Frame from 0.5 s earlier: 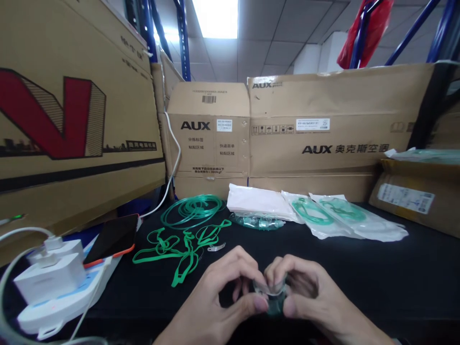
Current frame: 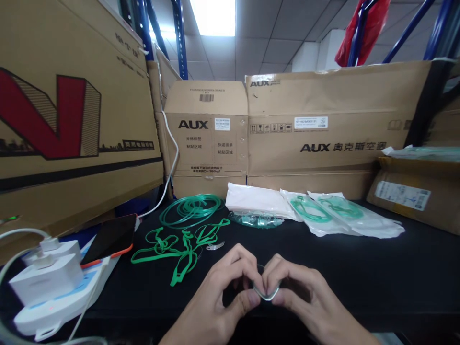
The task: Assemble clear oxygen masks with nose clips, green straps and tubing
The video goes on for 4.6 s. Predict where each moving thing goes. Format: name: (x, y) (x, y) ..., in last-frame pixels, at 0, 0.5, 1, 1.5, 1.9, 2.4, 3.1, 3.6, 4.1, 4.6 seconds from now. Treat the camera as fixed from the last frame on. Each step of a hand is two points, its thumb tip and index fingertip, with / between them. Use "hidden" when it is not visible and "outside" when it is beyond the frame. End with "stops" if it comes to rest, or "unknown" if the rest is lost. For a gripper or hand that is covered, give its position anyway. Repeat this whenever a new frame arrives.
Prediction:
clear oxygen mask: (266, 290) (266, 293) (266, 301) (264, 301) (264, 297) (264, 292) (267, 276) (268, 269) stops
metal nose clip: (267, 297) (266, 300) (267, 307) (264, 307) (265, 294) (269, 300) (266, 275) (262, 271) stops
green elastic strap: (209, 231) (209, 231) (209, 231) (209, 231) (209, 231) (209, 231) (209, 231) (209, 231) (214, 227) (234, 165)
left hand: (272, 295)/(264, 304) (268, 291)/(263, 304) (264, 301)/(266, 316) (255, 301)/(262, 314) (264, 293)/(260, 301) (268, 297)/(266, 304) (259, 283)/(265, 286) (244, 254)/(245, 258) (223, 222)/(221, 215) (231, 167)/(230, 170)
right hand: (266, 291)/(274, 306) (270, 296)/(267, 308) (271, 291)/(265, 317) (269, 288)/(266, 314) (270, 293)/(269, 304) (269, 290)/(276, 310) (272, 288)/(258, 265) (274, 278)/(257, 262) (272, 282)/(257, 262) (272, 283)/(257, 263)

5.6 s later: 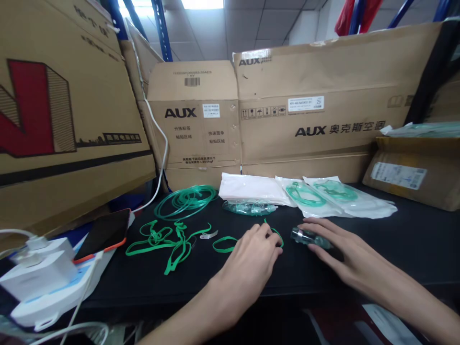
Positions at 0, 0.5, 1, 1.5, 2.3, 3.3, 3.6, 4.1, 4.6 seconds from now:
clear oxygen mask: (309, 238) (308, 227) (293, 232) (294, 232) (292, 235) (282, 258) (280, 257) (280, 261) (275, 249)
metal nose clip: (300, 235) (300, 221) hidden hidden hidden hidden hidden hidden hidden
green elastic strap: (229, 243) (225, 240) (255, 234) (255, 237) (253, 240) (252, 246) (251, 249) (258, 253) (261, 246)
left hand: (280, 251)/(281, 252) (285, 263)/(274, 258) (270, 236)/(278, 237) (268, 237)/(275, 241) (265, 236)/(273, 240) (262, 247)/(267, 249) (264, 248)/(268, 252) (270, 252)/(271, 246) (263, 251)/(266, 246)
right hand: (310, 242)/(296, 228) (312, 218)/(299, 213) (295, 226)/(288, 217) (295, 227)/(288, 224) (293, 229)/(287, 225) (277, 246)/(271, 243) (272, 243)/(267, 248) (274, 245)/(270, 251) (288, 234)/(284, 236)

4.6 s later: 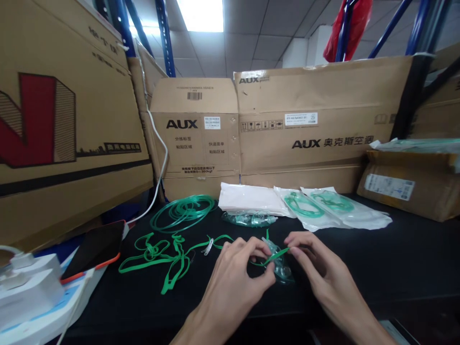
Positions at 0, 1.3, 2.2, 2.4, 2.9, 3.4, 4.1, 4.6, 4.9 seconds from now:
clear oxygen mask: (279, 264) (275, 271) (274, 277) (275, 276) (277, 245) (278, 247) (277, 250) (276, 252) (277, 257)
green elastic strap: (266, 261) (243, 271) (244, 265) (249, 266) (257, 249) (250, 250) (252, 250) stops
left hand: (267, 266)/(270, 260) (264, 228)/(255, 230) (259, 239)/(257, 242) (252, 232)/(260, 235) (261, 243)/(266, 247) (256, 246)/(260, 256) (258, 247)/(260, 259) (261, 252)/(264, 257) (263, 257)/(268, 252)
right hand: (292, 247)/(288, 250) (280, 287)/(264, 261) (278, 301)/(260, 267) (281, 292)/(262, 266) (280, 240)/(276, 239) (281, 242)/(275, 238) (278, 243)/(273, 236) (276, 248)/(270, 238) (277, 247)/(275, 237)

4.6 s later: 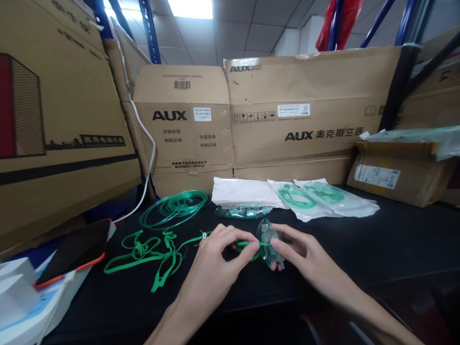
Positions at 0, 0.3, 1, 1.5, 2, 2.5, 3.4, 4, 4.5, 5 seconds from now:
clear oxygen mask: (270, 243) (270, 248) (267, 247) (267, 243) (267, 243) (267, 246) (271, 250) (305, 243) (296, 247) (284, 252)
green elastic strap: (246, 244) (247, 245) (236, 254) (241, 259) (244, 256) (265, 249) (270, 253) (261, 243) (255, 257) (250, 267)
left hand: (254, 244)/(257, 249) (257, 249)/(261, 244) (256, 244)/(258, 261) (264, 251)/(271, 255) (265, 252)/(271, 253) (265, 251)/(269, 251) (263, 249)/(271, 256) (251, 255)/(248, 257) (237, 235)/(226, 261) (205, 201)/(204, 206)
right hand: (269, 239)/(263, 230) (270, 238)/(268, 229) (266, 252)/(264, 241) (270, 251)/(267, 257) (275, 245)/(275, 257) (291, 234)/(288, 241) (295, 250)/(275, 241) (298, 250)/(288, 226) (287, 256)/(279, 233) (285, 267)/(276, 237)

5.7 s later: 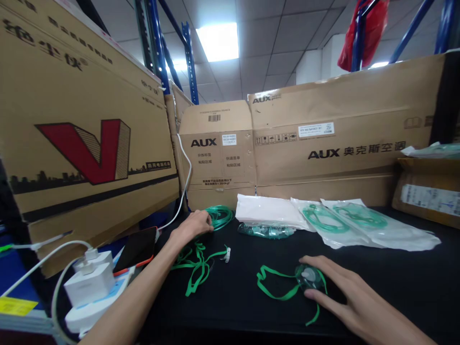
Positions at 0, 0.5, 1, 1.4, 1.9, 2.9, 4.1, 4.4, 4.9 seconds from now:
clear oxygen mask: (310, 278) (312, 277) (340, 254) (341, 258) stops
green elastic strap: (273, 286) (275, 285) (310, 261) (296, 267) stops
coiled green tubing: (210, 220) (204, 177) (266, 274) (263, 275) (263, 273) (273, 279) (276, 279) (275, 280) (290, 309)
left hand: (213, 225)/(212, 220) (202, 173)/(201, 175) (260, 300)/(269, 291) (265, 308)/(272, 300) (266, 306)/(273, 301) (245, 303)/(261, 295) (270, 308)/(291, 313) (274, 306)/(292, 310) (265, 271)/(274, 263)
right hand: (310, 291)/(299, 259) (312, 289)/(302, 259) (349, 268)/(333, 240) (263, 224)/(255, 219) (211, 220)/(207, 212) (290, 241)/(284, 245) (279, 246)/(277, 246) (291, 264)/(294, 262) (279, 265)/(266, 258)

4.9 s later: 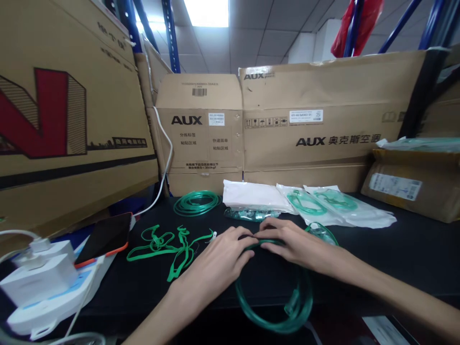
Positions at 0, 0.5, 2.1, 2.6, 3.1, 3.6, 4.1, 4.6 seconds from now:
clear oxygen mask: (321, 237) (321, 237) (361, 208) (301, 250) (300, 252) (296, 265) (294, 268) (285, 269)
green elastic strap: (309, 230) (309, 230) (316, 223) (294, 240) (305, 260) (301, 271) (300, 277) (296, 277)
coiled green tubing: (274, 286) (260, 276) (264, 272) (265, 264) (262, 264) (263, 265) (261, 266) (258, 266)
left hand: (251, 253)/(260, 244) (233, 237)/(235, 239) (240, 287)/(251, 289) (270, 293)/(266, 294) (261, 274)/(264, 279) (256, 266)/(261, 273) (256, 267)/(263, 272) (256, 272)/(261, 276)
right hand: (264, 246)/(252, 241) (279, 278)/(277, 285) (353, 217)/(348, 203) (303, 263)/(291, 239) (307, 260)/(297, 240) (296, 276)/(285, 256) (291, 285)/(284, 263) (278, 284)/(276, 263)

